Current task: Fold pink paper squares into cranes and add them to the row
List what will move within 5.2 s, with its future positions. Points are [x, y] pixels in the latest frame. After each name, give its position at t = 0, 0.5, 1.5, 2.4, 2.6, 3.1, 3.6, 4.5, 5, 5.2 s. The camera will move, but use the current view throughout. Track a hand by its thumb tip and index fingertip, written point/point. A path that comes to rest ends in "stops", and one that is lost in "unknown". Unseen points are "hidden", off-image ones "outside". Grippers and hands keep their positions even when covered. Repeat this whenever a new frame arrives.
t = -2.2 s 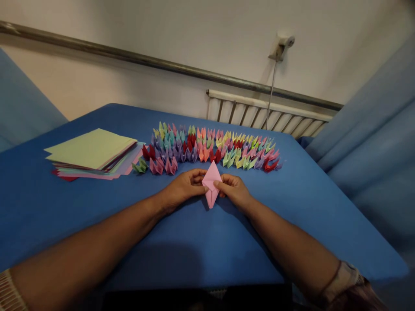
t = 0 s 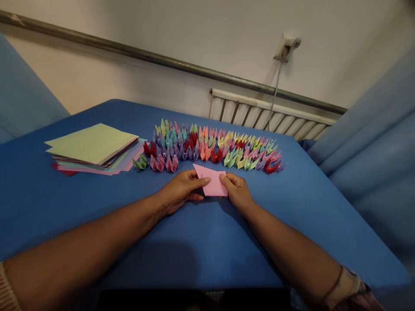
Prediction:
partly folded pink paper crane: [212, 181] [206, 175] [212, 186] [209, 187] [204, 189] [205, 188] [206, 191] [207, 188] [210, 183] [212, 181]
left hand: [213, 181]/[213, 178] [204, 169]/[201, 172] [216, 190]/[216, 194] [213, 179]/[213, 185] [212, 178]/[214, 185] [209, 177]/[211, 179] [211, 177]/[209, 181] [214, 184]/[209, 181] [208, 170]/[211, 178] [211, 173]/[207, 173]
right hand: [219, 175]/[219, 186] [221, 178]/[216, 179] [213, 183]/[215, 180] [218, 176]/[219, 185] [212, 182]/[217, 189] [208, 188]/[214, 191] [207, 191]/[215, 191] [207, 187]/[213, 195] [216, 178]/[220, 185] [217, 177]/[222, 184]

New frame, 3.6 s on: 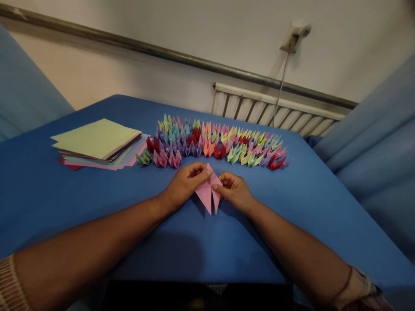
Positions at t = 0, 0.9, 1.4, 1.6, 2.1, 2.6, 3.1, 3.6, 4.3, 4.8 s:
partly folded pink paper crane: [209, 187] [210, 183] [214, 178] [215, 176] [211, 183] [211, 183] [214, 178] [213, 181] [215, 187] [215, 188]
left hand: [215, 172]/[212, 177] [217, 179]/[212, 177] [211, 165]/[214, 173] [214, 168]/[210, 169] [213, 177]/[208, 177] [214, 175]/[209, 174] [212, 167]/[210, 173] [218, 178]/[210, 180] [211, 190]/[215, 176] [204, 188]/[213, 175]
right hand: [210, 186]/[218, 187] [210, 182]/[216, 190] [219, 174]/[223, 180] [220, 172]/[225, 180] [213, 177]/[218, 184] [215, 177]/[220, 186] [218, 174]/[220, 181] [214, 175]/[219, 183] [225, 187]/[230, 190] [229, 190]/[230, 193]

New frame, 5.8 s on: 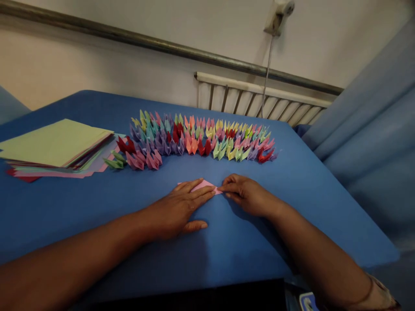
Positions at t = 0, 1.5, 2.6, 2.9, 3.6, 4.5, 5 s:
left hand: [207, 226]/[217, 192] [209, 188]/[205, 192] [208, 187]/[204, 192] [207, 187]/[204, 192] [206, 187]/[206, 189] [194, 198]/[199, 196] [180, 196]/[179, 193]
right hand: [227, 196]/[216, 195] [232, 203]/[222, 192] [225, 212]/[216, 194] [224, 210]/[218, 193] [210, 216]/[212, 186] [208, 206]/[204, 193] [206, 207]/[203, 190]

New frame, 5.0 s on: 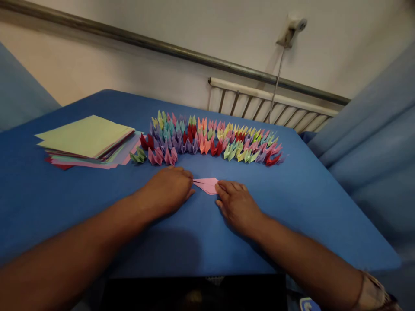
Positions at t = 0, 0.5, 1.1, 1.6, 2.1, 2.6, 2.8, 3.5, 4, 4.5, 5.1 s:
left hand: [193, 190]/[192, 187] [202, 191]/[202, 193] [212, 192]/[210, 193] [211, 188]/[210, 192] [207, 187]/[207, 189] [204, 189]/[209, 192] [209, 182]/[211, 179] [213, 182]/[216, 176] [214, 181]/[214, 182] [207, 184]/[208, 186] [212, 192]/[214, 194]
right hand: [217, 201]/[214, 186] [218, 196]/[215, 189] [215, 193]/[215, 193] [217, 189]/[218, 193] [221, 194]/[214, 191] [221, 198]/[212, 192] [221, 199]/[212, 191] [218, 200]/[211, 193] [218, 200]/[211, 194] [220, 203]/[212, 193] [216, 191]/[213, 190]

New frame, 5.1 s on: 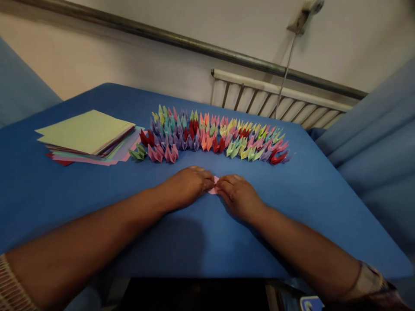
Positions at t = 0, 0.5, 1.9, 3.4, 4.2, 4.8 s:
partly folded pink paper crane: [214, 185] [214, 185] [218, 185] [213, 184] [213, 175] [213, 174]
left hand: [214, 191]/[216, 193] [214, 187]/[215, 188] [214, 183]/[214, 182] [212, 181]/[210, 180] [209, 184]/[209, 181] [209, 176]/[207, 179]
right hand: [218, 190]/[215, 188] [217, 188]/[215, 187] [225, 178]/[227, 177] [216, 182]/[218, 184] [215, 182]/[214, 181] [218, 178]/[218, 181]

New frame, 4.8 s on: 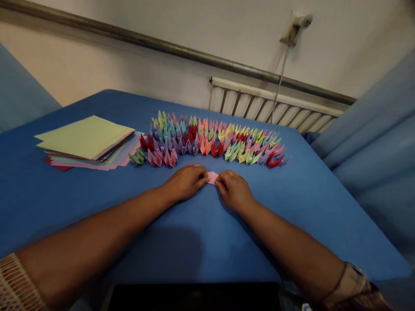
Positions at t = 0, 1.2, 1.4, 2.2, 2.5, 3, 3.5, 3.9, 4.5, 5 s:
left hand: [208, 180]/[206, 182] [207, 180]/[203, 181] [207, 180]/[203, 181] [210, 175]/[211, 174] [208, 176]/[211, 176] [211, 183]/[213, 181] [210, 183]/[211, 184] [209, 178]/[210, 181] stops
right hand: [217, 182]/[217, 184] [218, 183]/[215, 181] [219, 192]/[211, 184] [219, 194]/[211, 186] [218, 194]/[212, 185] [218, 195]/[212, 184] [215, 187]/[213, 183] [215, 180]/[216, 183] stops

